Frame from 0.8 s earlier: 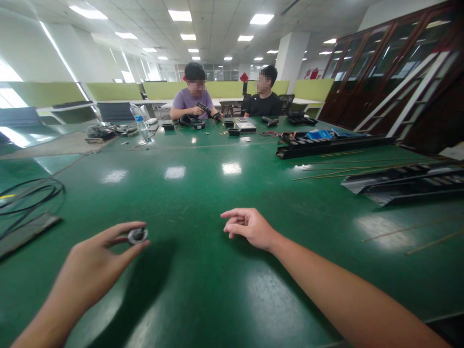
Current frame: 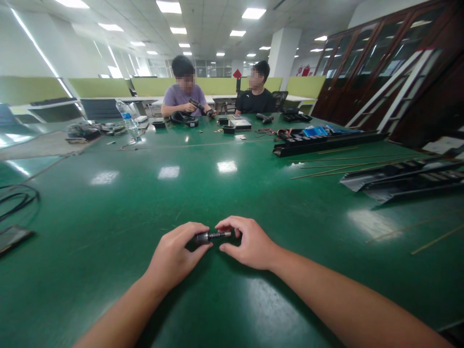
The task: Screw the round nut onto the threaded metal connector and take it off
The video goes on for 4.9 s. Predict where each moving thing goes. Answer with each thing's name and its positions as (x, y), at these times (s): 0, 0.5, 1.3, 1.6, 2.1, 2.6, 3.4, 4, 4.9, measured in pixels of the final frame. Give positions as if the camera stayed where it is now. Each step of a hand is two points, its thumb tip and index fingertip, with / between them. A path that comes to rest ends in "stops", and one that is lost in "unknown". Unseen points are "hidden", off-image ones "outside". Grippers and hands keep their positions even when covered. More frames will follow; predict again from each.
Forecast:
right hand: (224, 248)/(216, 231) (222, 248)/(214, 236) (220, 247)/(214, 242) (220, 247)/(215, 242) (221, 247)/(215, 242) (220, 246)/(217, 242) (219, 244)/(218, 241) (219, 241)/(219, 238) (221, 239)/(221, 237)

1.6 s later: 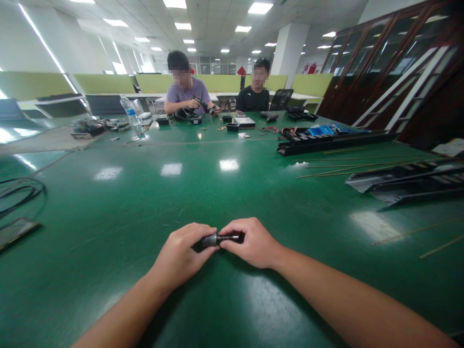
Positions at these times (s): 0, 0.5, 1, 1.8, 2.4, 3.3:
black and silver threaded connector: (215, 240) (215, 240) (214, 238) (212, 236) (209, 235) (207, 233)
left hand: (214, 245)/(217, 233) (214, 245)/(216, 234) (213, 245)/(215, 232) (211, 243)/(213, 230) (209, 242)/(210, 228) (206, 239)/(208, 226)

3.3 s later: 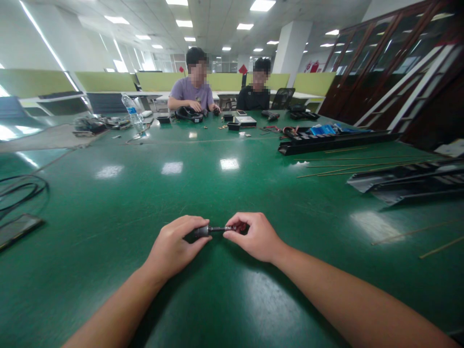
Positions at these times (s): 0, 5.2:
right hand: (226, 234)/(226, 232) (222, 256)/(215, 250)

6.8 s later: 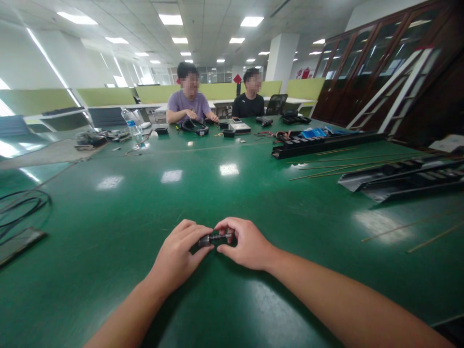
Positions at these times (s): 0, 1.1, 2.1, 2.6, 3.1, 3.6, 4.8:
right hand: (221, 249)/(215, 233) (218, 247)/(212, 234) (217, 246)/(212, 242) (218, 246)/(212, 242) (218, 246)/(213, 242) (217, 247)/(214, 243) (219, 241)/(217, 238)

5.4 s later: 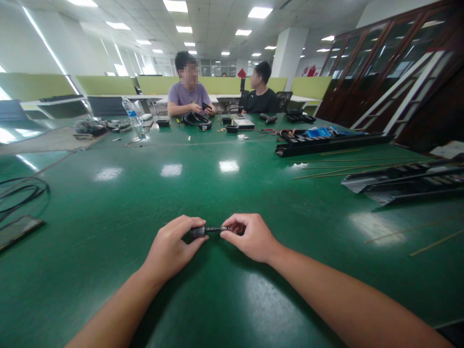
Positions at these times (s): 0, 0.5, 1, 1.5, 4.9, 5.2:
right hand: (223, 235)/(222, 232) (223, 234)/(222, 231) (223, 233)/(222, 231) (223, 234)/(222, 230) (220, 251)/(213, 242) (220, 252)/(213, 243)

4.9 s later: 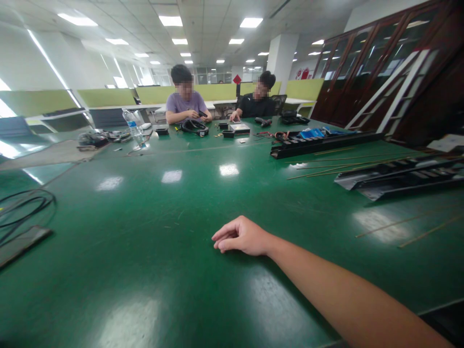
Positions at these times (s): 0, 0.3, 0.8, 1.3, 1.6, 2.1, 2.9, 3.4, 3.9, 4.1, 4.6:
black and silver threaded connector: hidden hidden hidden (143, 247) (214, 231) (212, 237) stops
right hand: (217, 249)/(211, 242) (217, 250)/(211, 243) (217, 250)/(211, 243) (219, 244)/(214, 239) (228, 233)/(216, 229) (227, 240)/(215, 230) (223, 242)/(216, 232) stops

